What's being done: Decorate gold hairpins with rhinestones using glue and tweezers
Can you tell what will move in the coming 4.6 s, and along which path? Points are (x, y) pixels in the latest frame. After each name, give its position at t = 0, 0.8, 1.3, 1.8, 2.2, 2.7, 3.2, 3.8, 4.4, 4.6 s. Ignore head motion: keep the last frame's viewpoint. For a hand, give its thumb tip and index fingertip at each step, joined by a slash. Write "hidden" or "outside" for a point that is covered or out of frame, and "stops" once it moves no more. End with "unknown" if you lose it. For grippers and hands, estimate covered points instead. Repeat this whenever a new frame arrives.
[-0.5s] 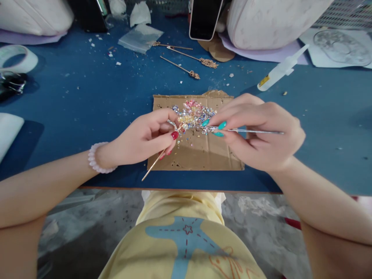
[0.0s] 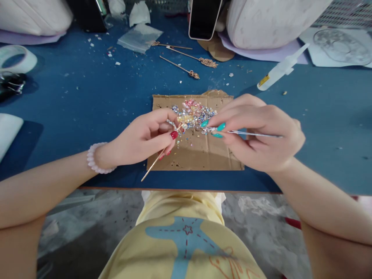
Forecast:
hairpin with pink and yellow flowers: (181, 126) (177, 121) (140, 55) outside outside outside outside outside stops
metal tweezers: (243, 133) (241, 125) (217, 117) (218, 130) (250, 104) (255, 102) (253, 105) (247, 109) (244, 112) (243, 113)
plain gold hairpin: (185, 71) (185, 71) (185, 71) (185, 71) (185, 71) (185, 71) (185, 71) (185, 71) (185, 71) (195, 0)
left hand: (177, 137)/(180, 133) (173, 133)/(175, 127) (155, 88)/(155, 83) outside unknown
right hand: (218, 128)/(219, 139) (220, 123)/(221, 131) (212, 119)/(209, 113) (213, 131)/(210, 134) (244, 105)/(241, 107) (247, 104)/(246, 108) (246, 108)/(245, 108) (243, 108)/(243, 112) (241, 110)/(233, 118) (240, 112)/(233, 119)

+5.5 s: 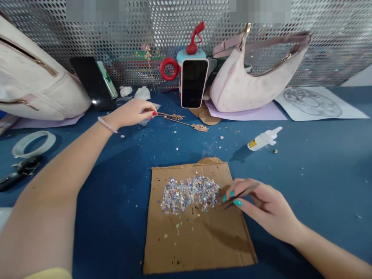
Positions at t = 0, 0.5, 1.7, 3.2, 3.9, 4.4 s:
metal tweezers: (240, 195) (240, 194) (242, 197) (226, 173) (209, 147) (209, 147)
plain gold hairpin: (170, 115) (169, 108) (175, 130) (186, 132) (170, 185) (171, 199)
cardboard sheet with rhinestones: (195, 212) (195, 212) (195, 212) (195, 212) (188, 206) (176, 172)
left hand: (154, 113)/(155, 116) (151, 109)/(148, 116) (161, 128)/(156, 130) (167, 133)/(164, 135) (148, 176)/(147, 175) (153, 188)/(147, 185)
right hand: (235, 197)/(232, 199) (234, 195)/(233, 198) (234, 202)/(233, 202) (227, 176)/(224, 169) (220, 259)/(196, 195) (199, 205)/(183, 160)

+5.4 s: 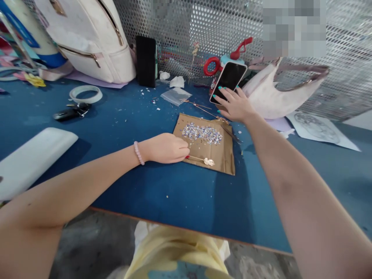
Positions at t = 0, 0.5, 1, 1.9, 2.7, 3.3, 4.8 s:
small white glue bottle: (286, 134) (286, 134) (286, 134) (271, 135) (237, 147) (235, 153) (227, 148)
left hand: (187, 155)/(178, 155) (187, 155)/(178, 156) (186, 154)/(177, 154) (184, 154)/(177, 154) (185, 156)/(187, 155) (185, 158)/(193, 156) (187, 163)/(201, 163)
right hand: (218, 112)/(214, 97) (240, 128)/(238, 114) unknown

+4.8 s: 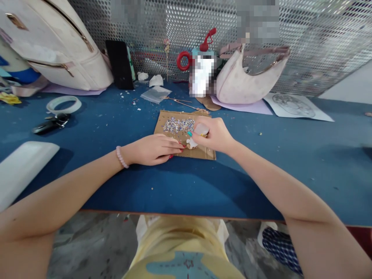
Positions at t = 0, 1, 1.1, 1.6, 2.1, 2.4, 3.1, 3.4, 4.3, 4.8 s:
right hand: (191, 133)/(197, 133) (186, 139)/(193, 139) (188, 136)/(193, 138) (189, 134)/(190, 134) (189, 137)/(189, 136) (193, 129)/(194, 132) stops

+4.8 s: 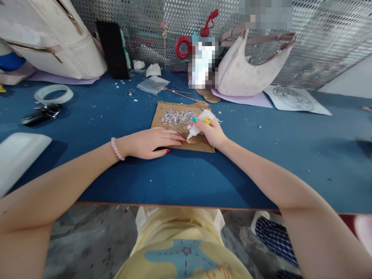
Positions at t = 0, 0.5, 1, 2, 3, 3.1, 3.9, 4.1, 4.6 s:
right hand: (190, 119)/(193, 124) (191, 119)/(192, 125) (190, 121)/(193, 125) (189, 124)/(192, 126) (189, 126)/(190, 128) stops

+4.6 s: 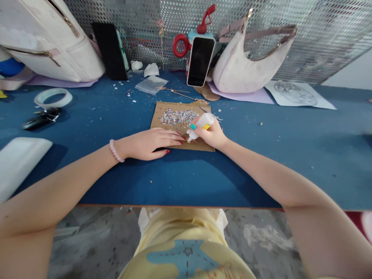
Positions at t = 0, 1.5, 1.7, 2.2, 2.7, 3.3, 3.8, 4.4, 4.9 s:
plain gold hairpin: (187, 140) (187, 140) (187, 140) (186, 138) (185, 136) (184, 136) (180, 137) stops
left hand: (169, 150)/(185, 146) (168, 150)/(184, 146) (169, 150)/(183, 145) (167, 149)/(182, 146) (169, 148)/(182, 142) (169, 146)/(182, 140) (166, 139)/(172, 138) (165, 140)/(174, 136) (166, 138)/(161, 140)

